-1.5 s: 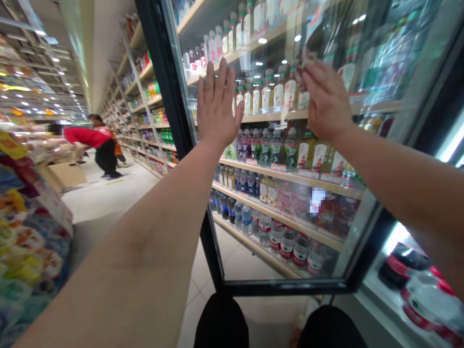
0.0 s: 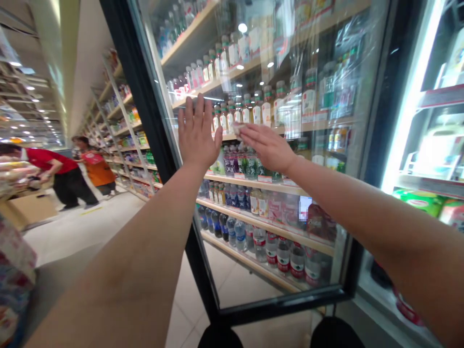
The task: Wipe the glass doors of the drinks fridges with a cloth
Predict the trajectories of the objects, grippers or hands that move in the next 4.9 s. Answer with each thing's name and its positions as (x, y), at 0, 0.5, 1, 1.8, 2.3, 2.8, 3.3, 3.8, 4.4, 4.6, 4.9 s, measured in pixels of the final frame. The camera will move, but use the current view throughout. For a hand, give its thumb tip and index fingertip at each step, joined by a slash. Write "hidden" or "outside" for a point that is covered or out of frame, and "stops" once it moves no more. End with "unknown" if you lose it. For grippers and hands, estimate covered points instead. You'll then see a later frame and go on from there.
small beige cloth: (240, 130) (263, 100) (265, 113) (250, 120) (244, 131) (267, 98) (275, 110) (258, 120) (271, 89) (244, 124) (249, 120)
right hand: (257, 145)/(239, 135) (267, 131)/(255, 113) (269, 139)/(256, 122) (259, 140)/(246, 124) (257, 144)/(242, 134) (271, 127)/(259, 108) (279, 132)/(267, 113) (271, 136)/(257, 121) (269, 117)/(260, 98) (258, 138)/(243, 126) (259, 136)/(246, 121)

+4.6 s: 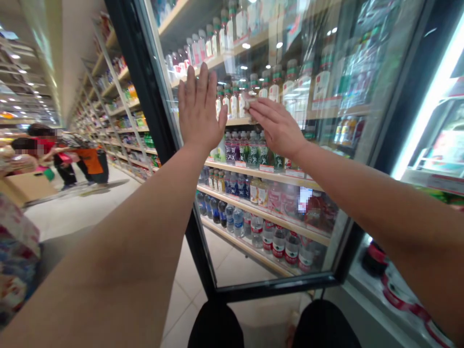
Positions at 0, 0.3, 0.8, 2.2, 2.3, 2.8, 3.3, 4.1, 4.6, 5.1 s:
small beige cloth: (251, 104) (256, 100) (263, 102) (266, 95) (251, 111) (279, 106) (304, 92) (235, 101) (245, 155) (258, 131)
left hand: (234, 110)/(217, 69) (234, 110)/(219, 69) (233, 108)/(217, 69) (234, 109)/(216, 70) (234, 108)/(216, 71) (235, 107)/(214, 72) (230, 108)/(213, 70) (231, 148)/(225, 118) (233, 145)/(222, 119) (233, 144)/(221, 119)
right hand: (265, 121)/(249, 106) (266, 119)/(252, 101) (274, 124)/(258, 110) (268, 119)/(257, 99) (264, 127)/(249, 113) (288, 132)/(275, 116) (299, 127)/(289, 105) (249, 124)/(233, 108) (262, 161)/(244, 156) (273, 154)/(256, 144)

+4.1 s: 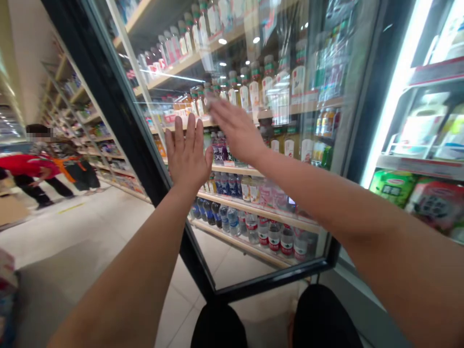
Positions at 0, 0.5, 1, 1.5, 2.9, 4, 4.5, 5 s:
small beige cloth: (211, 102) (228, 156) (238, 132) (268, 115) (271, 139) (263, 155) (250, 157) (292, 113)
right hand: (227, 125)/(210, 109) (245, 160)/(227, 157) (256, 153)/(237, 144) (271, 146)/(260, 125) (282, 155)/(269, 143) (281, 163)/(272, 150) (264, 172)/(247, 162) (284, 144)/(287, 115)

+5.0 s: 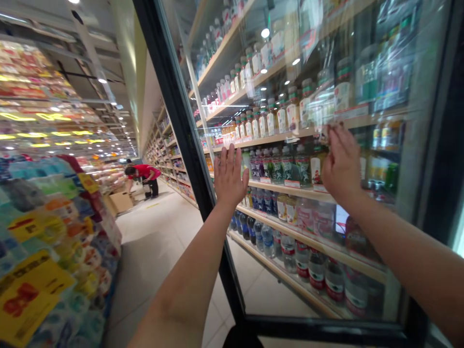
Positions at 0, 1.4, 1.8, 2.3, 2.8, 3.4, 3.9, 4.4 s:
small beige cloth: (330, 132) (279, 180) (280, 179) (306, 142) (316, 145) (355, 177) (311, 152) hidden
left hand: (247, 169)/(240, 149) (247, 169)/(240, 150) (246, 169)/(240, 149) (247, 170)/(240, 150) (247, 170)/(240, 150) (246, 169)/(239, 148) (246, 168)/(239, 148) (263, 144)/(260, 113)
right hand: (322, 164)/(323, 136) (299, 191)/(278, 182) (300, 191)/(280, 181) (308, 169)/(300, 147) (314, 172)/(310, 149) (352, 202)/(348, 185) (311, 181)/(306, 162) unknown

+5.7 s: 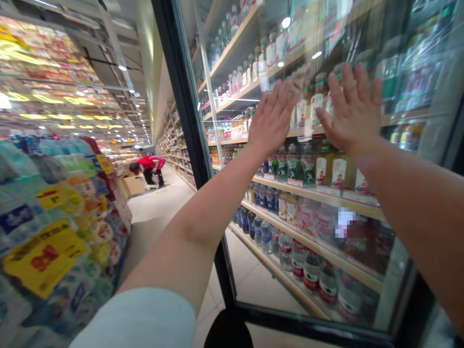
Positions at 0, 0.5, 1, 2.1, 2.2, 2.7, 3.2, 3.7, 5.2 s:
small beige cloth: (298, 80) (260, 50) (262, 61) (233, 80) (276, 104) (284, 102) (244, 75) (311, 114) (276, 85)
left hand: (279, 112)/(292, 85) (271, 101)/(278, 71) (271, 106)/(277, 78) (260, 121)/(266, 94) (268, 129)/(275, 105) (272, 136)/(286, 113) (263, 115)/(266, 89) (290, 128)/(300, 103) (278, 117)/(283, 91)

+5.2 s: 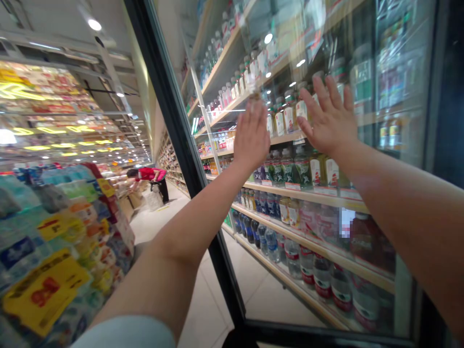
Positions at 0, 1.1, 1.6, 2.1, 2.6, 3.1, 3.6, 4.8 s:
small beige cloth: (256, 101) (246, 92) (281, 139) (256, 144) (233, 121) (260, 141) (295, 134) (252, 109)
left hand: (262, 128)/(264, 105) (265, 130)/(264, 104) (269, 155)/(277, 134) (255, 170)/(264, 149) (252, 161)/(253, 138) (262, 166)/(269, 144) (281, 158)/(295, 137) (225, 118)/(221, 93)
right hand: (298, 119)/(299, 91) (300, 118)/(295, 92) (300, 119)/(294, 94) (299, 119)/(295, 93) (299, 118)/(295, 94) (299, 118)/(295, 93) (299, 118)/(295, 94) (245, 140)/(242, 114)

